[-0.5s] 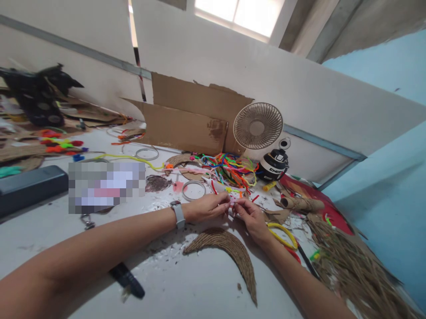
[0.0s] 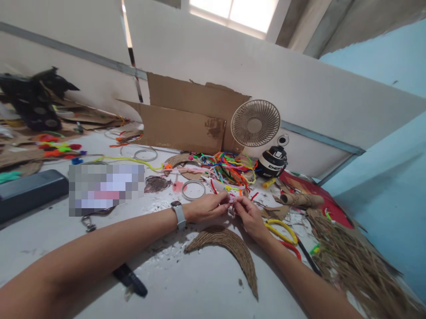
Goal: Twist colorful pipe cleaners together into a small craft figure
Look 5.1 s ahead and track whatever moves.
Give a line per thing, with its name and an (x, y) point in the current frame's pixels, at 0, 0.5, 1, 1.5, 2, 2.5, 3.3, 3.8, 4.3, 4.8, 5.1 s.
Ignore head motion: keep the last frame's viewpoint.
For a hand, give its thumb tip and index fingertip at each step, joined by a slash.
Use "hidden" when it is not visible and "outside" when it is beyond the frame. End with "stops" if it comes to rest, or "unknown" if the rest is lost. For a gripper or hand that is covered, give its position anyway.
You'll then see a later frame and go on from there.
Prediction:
light pink pipe cleaner: (232, 199) (233, 203) (231, 202) (231, 203) (231, 204) (231, 203) (229, 210) (234, 202) (232, 205) (232, 203) (230, 202)
left hand: (229, 206)/(228, 207) (231, 205)/(229, 209) (230, 204)/(227, 210) (230, 199)/(227, 208) (230, 206)/(223, 208) (228, 204)/(223, 208) (229, 209)/(221, 213) (233, 210)/(225, 203) (230, 209)/(224, 208) stops
right hand: (236, 202)/(233, 206) (236, 202)/(234, 208) (233, 207)/(230, 211) (235, 204)/(231, 209) (233, 204)/(232, 211) (233, 205)/(231, 209) (233, 217)/(228, 217) (238, 204)/(238, 208) (232, 207)/(232, 212) (233, 207)/(231, 214) (234, 212)/(228, 210)

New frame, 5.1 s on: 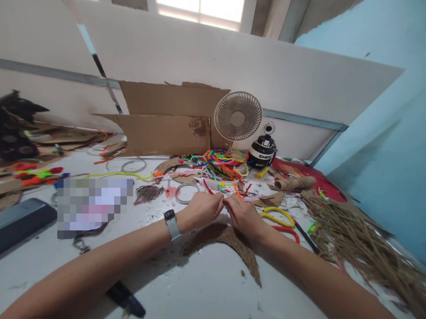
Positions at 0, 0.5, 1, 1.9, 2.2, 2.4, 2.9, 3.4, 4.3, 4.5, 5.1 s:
light pink pipe cleaner: (223, 198) (222, 183) (215, 180) (213, 177) (210, 174) (209, 174) (213, 176) (215, 181) stops
scissors with red and yellow handles: (268, 217) (268, 217) (262, 218) (262, 215) (252, 206) (249, 204) (241, 203) (243, 205) (244, 206) stops
left hand: (222, 200)/(217, 204) (218, 185)/(216, 199) (214, 178)/(213, 184) (211, 175)/(210, 179) (210, 173)/(208, 178) (210, 173)/(208, 179) (213, 178)/(211, 182) (214, 182)/(216, 187) (215, 184)/(213, 188) (215, 185)/(214, 189) (219, 182)/(219, 188)
right hand: (228, 207)/(223, 206) (252, 178)/(251, 162) (274, 218)/(270, 213) (266, 227)/(268, 217) (257, 220)/(259, 204) (253, 217)/(257, 202) (240, 210)/(249, 200) (240, 213)/(247, 212) (243, 216)/(249, 210) (242, 216)/(249, 213) (241, 212)/(249, 216)

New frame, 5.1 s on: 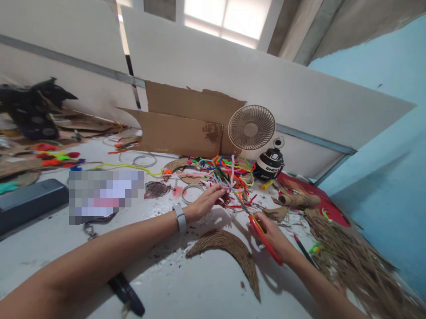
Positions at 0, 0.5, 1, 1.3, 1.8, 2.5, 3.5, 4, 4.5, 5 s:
light pink pipe cleaner: (227, 187) (228, 192) (229, 195) (228, 195) (229, 194) (235, 217) (235, 220) (236, 227) stops
scissors with red and yellow handles: (253, 219) (251, 216) (250, 219) (250, 220) (258, 211) (262, 216) stops
left hand: (228, 189)/(228, 195) (229, 193)/(226, 200) (230, 196)/(227, 203) (231, 197)/(229, 204) (233, 199)/(232, 205) (229, 224)/(231, 222) (231, 225)/(232, 224) stops
right hand: (247, 222)/(253, 227) (247, 228)/(253, 214) (245, 230)/(253, 220) (244, 228)/(253, 223) (255, 215)/(265, 218) (247, 228)/(237, 215) (241, 235)/(234, 222) (244, 233)/(238, 226) (242, 239)/(233, 231) (244, 242)/(233, 236)

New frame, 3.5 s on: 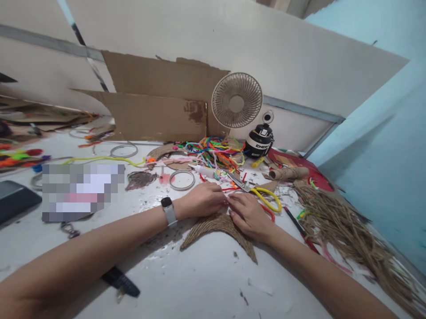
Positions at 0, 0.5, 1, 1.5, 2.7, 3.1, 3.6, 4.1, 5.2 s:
left hand: (222, 203)/(223, 203) (222, 203)/(223, 204) (222, 204)/(224, 204) (224, 203)/(224, 203) (221, 207)/(223, 201) (215, 185)/(214, 192) (219, 182)/(213, 192) (217, 181)/(212, 190) (222, 185)/(218, 193)
right hand: (232, 211)/(226, 200) (235, 209)/(229, 203) (234, 214)/(224, 209) (236, 217)/(225, 213) (229, 220)/(224, 201) (226, 226)/(220, 204) (224, 227)/(218, 206) (231, 208)/(223, 199) (231, 198)/(234, 203)

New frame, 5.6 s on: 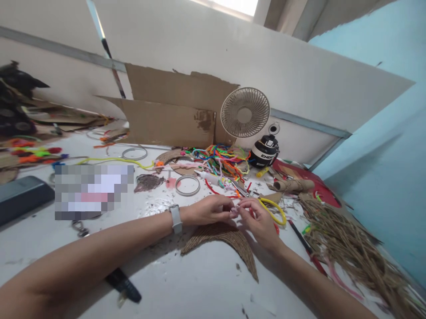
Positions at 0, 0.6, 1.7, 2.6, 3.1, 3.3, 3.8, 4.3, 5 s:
light pink pipe cleaner: (235, 209) (233, 209) (235, 208) (235, 212) (238, 213) (238, 218) (238, 218) (239, 214) (236, 220)
left hand: (237, 216)/(233, 216) (235, 205)/(231, 212) (236, 204)/(231, 217) (238, 209)/(231, 220) (234, 216)/(231, 220) (234, 219)/(231, 222) (235, 218)/(231, 224) (239, 211)/(235, 221) (236, 228)/(230, 220)
right hand: (239, 208)/(239, 211) (238, 212)/(233, 214) (240, 216)/(235, 218) (241, 216)/(236, 220) (241, 213)/(241, 224) (241, 213)/(238, 224) (242, 214)/(240, 225) (242, 212)/(241, 223) (239, 222)/(242, 234)

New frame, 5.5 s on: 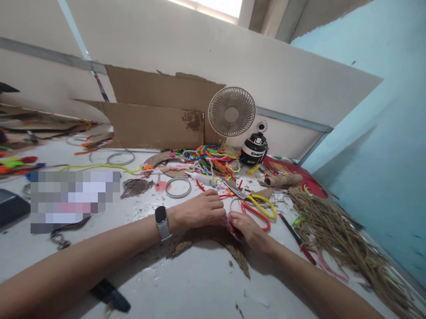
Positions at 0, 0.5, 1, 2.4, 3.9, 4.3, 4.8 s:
light pink pipe cleaner: (228, 218) (228, 214) (228, 217) (197, 200) (197, 200) (197, 200) hidden
red pipe cleaner: (203, 190) (203, 190) (203, 190) (203, 190) (216, 191) (247, 157) (218, 170)
left hand: (225, 222)/(219, 220) (229, 213)/(223, 222) (230, 212)/(222, 220) (195, 178)/(188, 182) (200, 177)/(201, 179) (204, 166)/(205, 173) (211, 165)/(214, 173)
right hand: (230, 220)/(233, 231) (232, 219)/(232, 229) (231, 222)/(229, 230) (212, 206)/(211, 210) (215, 191)/(218, 191) (248, 156)/(248, 162) (222, 175)/(226, 183)

